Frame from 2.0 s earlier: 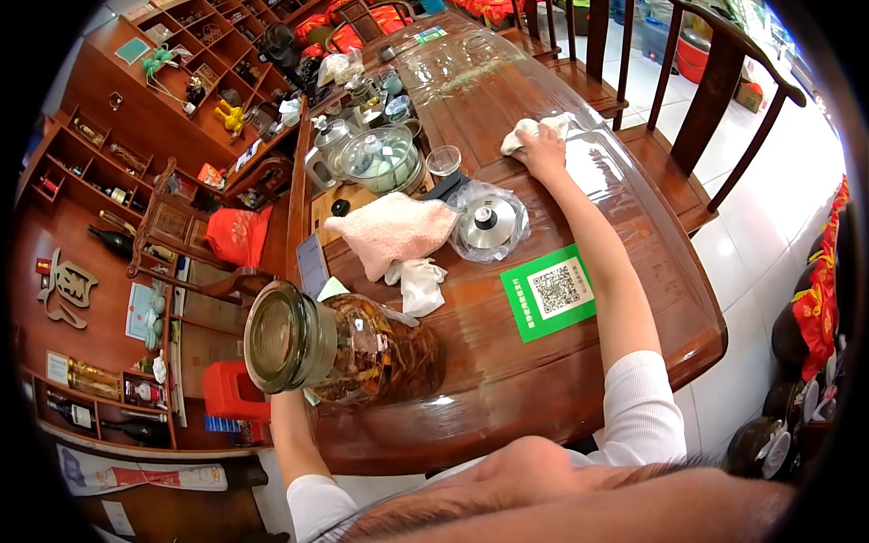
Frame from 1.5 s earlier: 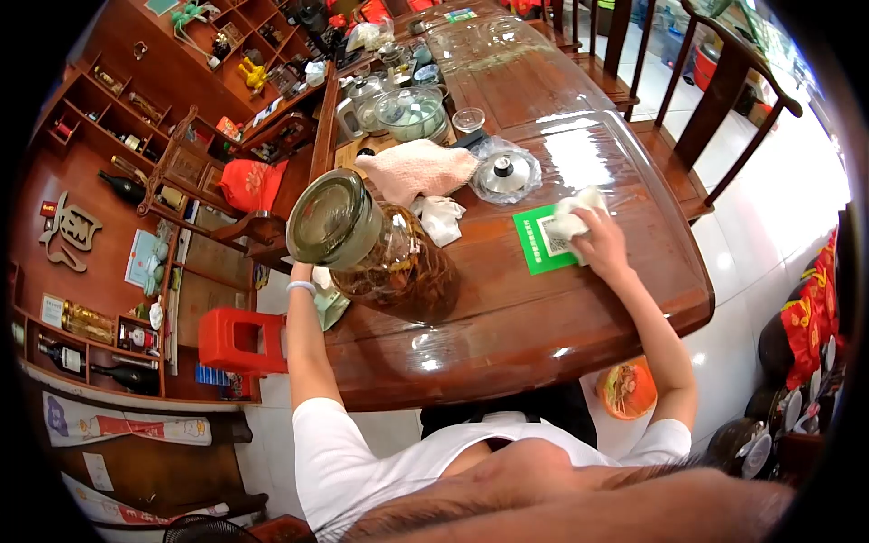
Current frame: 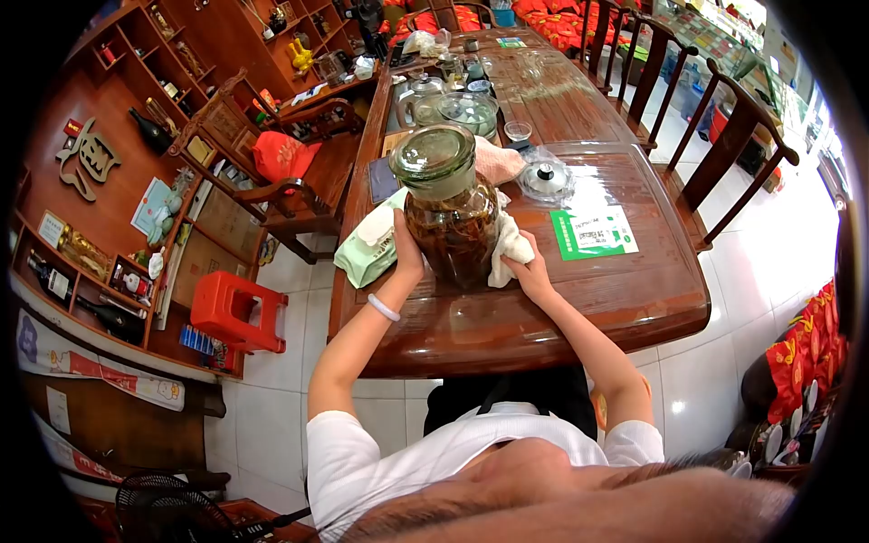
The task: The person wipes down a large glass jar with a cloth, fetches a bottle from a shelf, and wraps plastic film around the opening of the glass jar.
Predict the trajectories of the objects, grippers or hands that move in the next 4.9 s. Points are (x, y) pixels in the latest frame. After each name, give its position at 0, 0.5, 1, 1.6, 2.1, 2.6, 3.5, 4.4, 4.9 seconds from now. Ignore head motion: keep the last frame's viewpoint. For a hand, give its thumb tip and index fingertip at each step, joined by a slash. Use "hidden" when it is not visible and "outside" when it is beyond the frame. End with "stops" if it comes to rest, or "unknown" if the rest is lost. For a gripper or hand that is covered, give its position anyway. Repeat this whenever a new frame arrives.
white cleaning cloth: (509, 247) (515, 213) (510, 243) (512, 244) (511, 245) (512, 244) (515, 245) (511, 239) (511, 239)
left hand: (393, 209)/(420, 198) (397, 210)/(415, 199) (401, 208)/(419, 200) (286, 206)/(302, 179) (215, 430)/(210, 401) (214, 429)/(212, 415) (384, 187)/(374, 180) (399, 169)/(371, 166) (397, 166)/(374, 163)
right hand: (503, 257)/(514, 231) (516, 216)/(519, 198) (513, 235)/(513, 228) (514, 241)/(516, 227) (515, 243)/(516, 228) (514, 241)/(516, 227) (517, 245)/(516, 232) (510, 233)/(510, 223) (511, 232)/(511, 223)

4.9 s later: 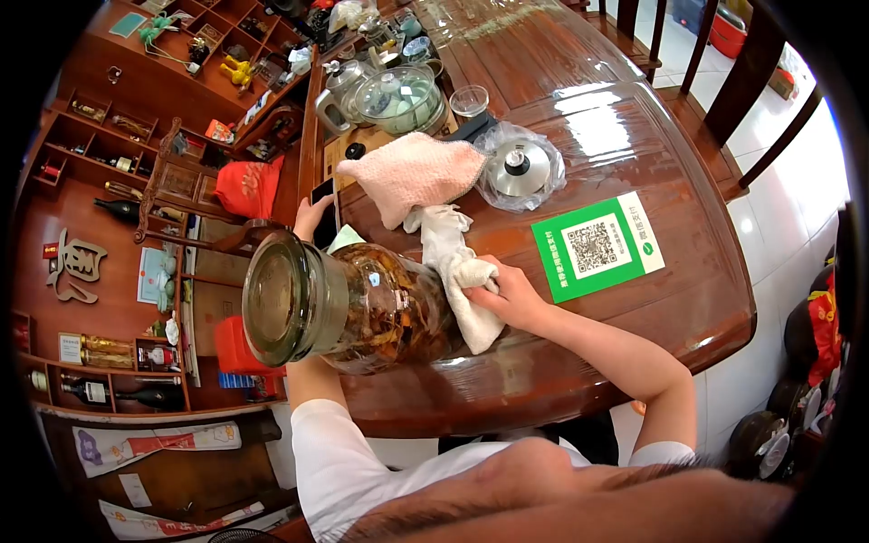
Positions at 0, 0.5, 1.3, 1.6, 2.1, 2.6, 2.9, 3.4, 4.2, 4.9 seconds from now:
white cleaning cloth: (471, 299) (471, 296) (477, 289) (478, 285) stops
smartphone: (324, 213) (325, 211) (316, 204) stops
left hand: (332, 198)/(311, 196) (318, 226)/(308, 205) (302, 229)/(309, 228) (303, 213)/(316, 216) (311, 208)/(317, 222) (313, 206)/(312, 219) (315, 209)/(311, 221) (317, 213)/(313, 222) (314, 215)/(313, 222) (306, 212)/(317, 212)
right hand: (468, 292)/(469, 270) (469, 290)/(469, 269) (473, 280)/(476, 265) stops

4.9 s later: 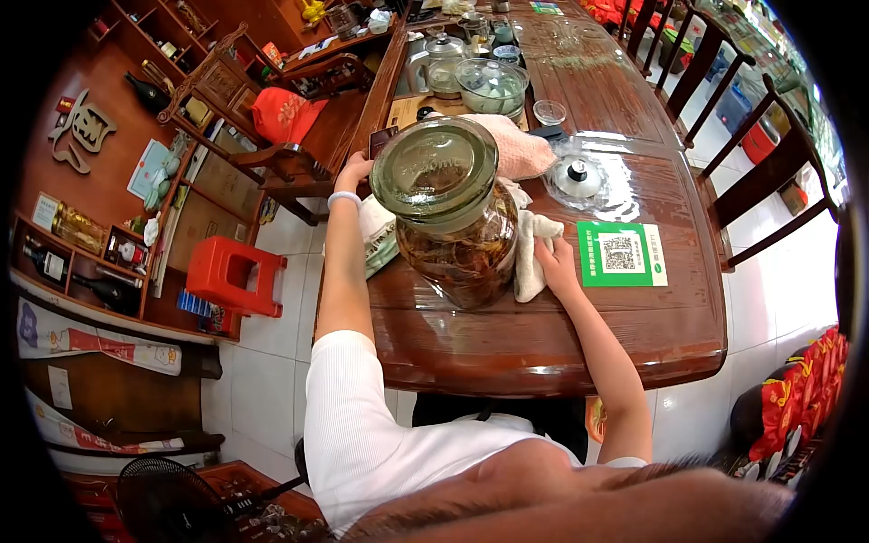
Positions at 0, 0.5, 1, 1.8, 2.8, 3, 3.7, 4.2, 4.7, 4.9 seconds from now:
left hand: (371, 145)/(376, 151) (360, 153)/(371, 155) (356, 152)/(370, 153) (356, 155)/(371, 153) (357, 148)/(366, 154) (354, 148)/(361, 156) (352, 168)/(359, 174) (362, 177)/(362, 173) (363, 186)/(358, 171) (363, 185)/(361, 171)

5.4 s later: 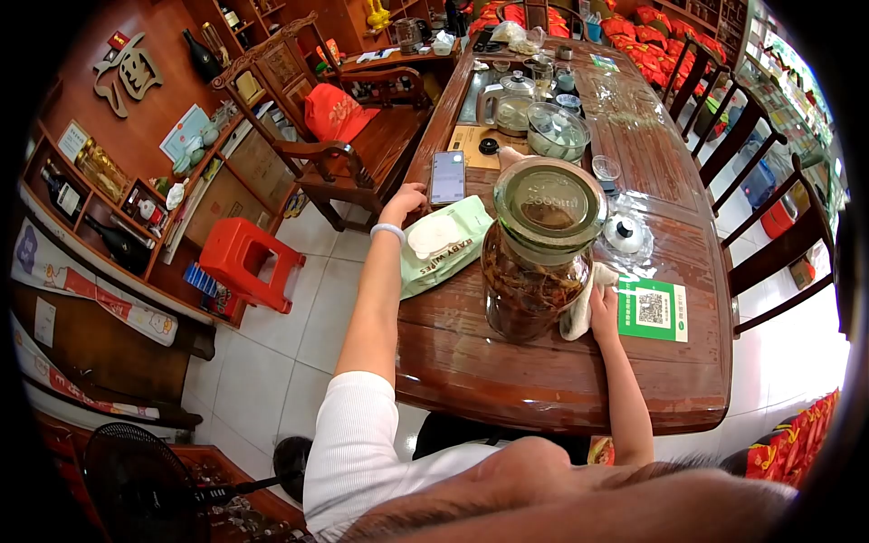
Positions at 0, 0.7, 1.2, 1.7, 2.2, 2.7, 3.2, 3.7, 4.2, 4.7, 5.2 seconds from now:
left hand: (424, 204)/(425, 188) (433, 183)/(431, 192) (437, 181)/(424, 188) (442, 185)/(420, 188) (440, 190)/(423, 190) (438, 188)/(423, 191) (443, 194)/(421, 192) (452, 185)/(418, 191) (454, 177)/(423, 184) (462, 172)/(433, 175) (458, 169)/(431, 178)

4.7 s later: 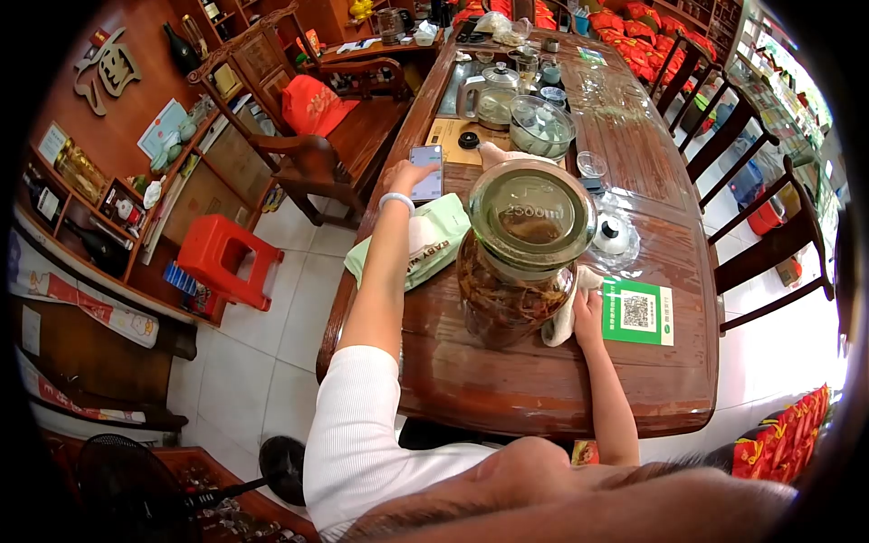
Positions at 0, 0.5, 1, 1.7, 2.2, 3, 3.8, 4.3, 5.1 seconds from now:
white cleaning cloth: (568, 305) (568, 304) (567, 299) (570, 327) (553, 324) (570, 318) stops
left hand: (440, 168)/(410, 171) (436, 165)/(408, 174) (408, 155)/(402, 176) (424, 196)/(430, 206) (452, 192)/(484, 180) (417, 197)/(401, 199) (433, 194)/(403, 192) (437, 196)/(397, 190) (430, 191)/(403, 196)
right hand: (573, 289)/(567, 284) (574, 288)/(567, 282) (573, 287)/(568, 282) (579, 310)/(585, 288) (545, 337)/(567, 303) (561, 333)/(582, 306) stops

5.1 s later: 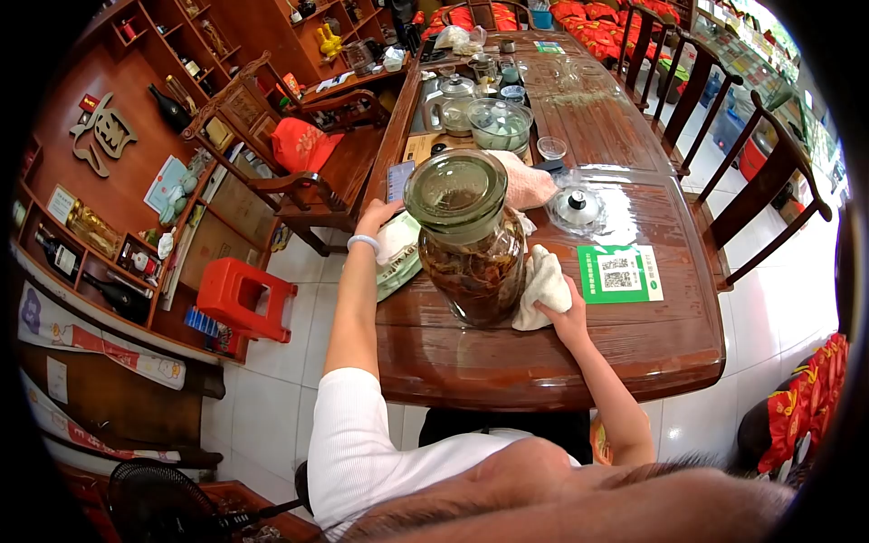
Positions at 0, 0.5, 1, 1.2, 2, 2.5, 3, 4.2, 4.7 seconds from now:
white cleaning cloth: (542, 286) (543, 287) (532, 265) (529, 300) (529, 236) (461, 338) (507, 327) (503, 344) (382, 258)
left hand: (406, 201)/(387, 211) (410, 208)/(384, 206) (409, 211)/(383, 201) (410, 212)/(382, 203) (394, 194)/(386, 189) (453, 171)/(456, 144) (497, 182)/(490, 142) (403, 225)/(416, 229) (350, 224)/(354, 211)
right hand: (535, 303)/(553, 273) (535, 304)/(552, 274) (516, 285)/(537, 246) (524, 304)/(538, 273) (524, 269)/(542, 225) (479, 342)/(468, 325) (514, 330)/(516, 307) (501, 348)/(501, 333) (497, 320)/(497, 299)

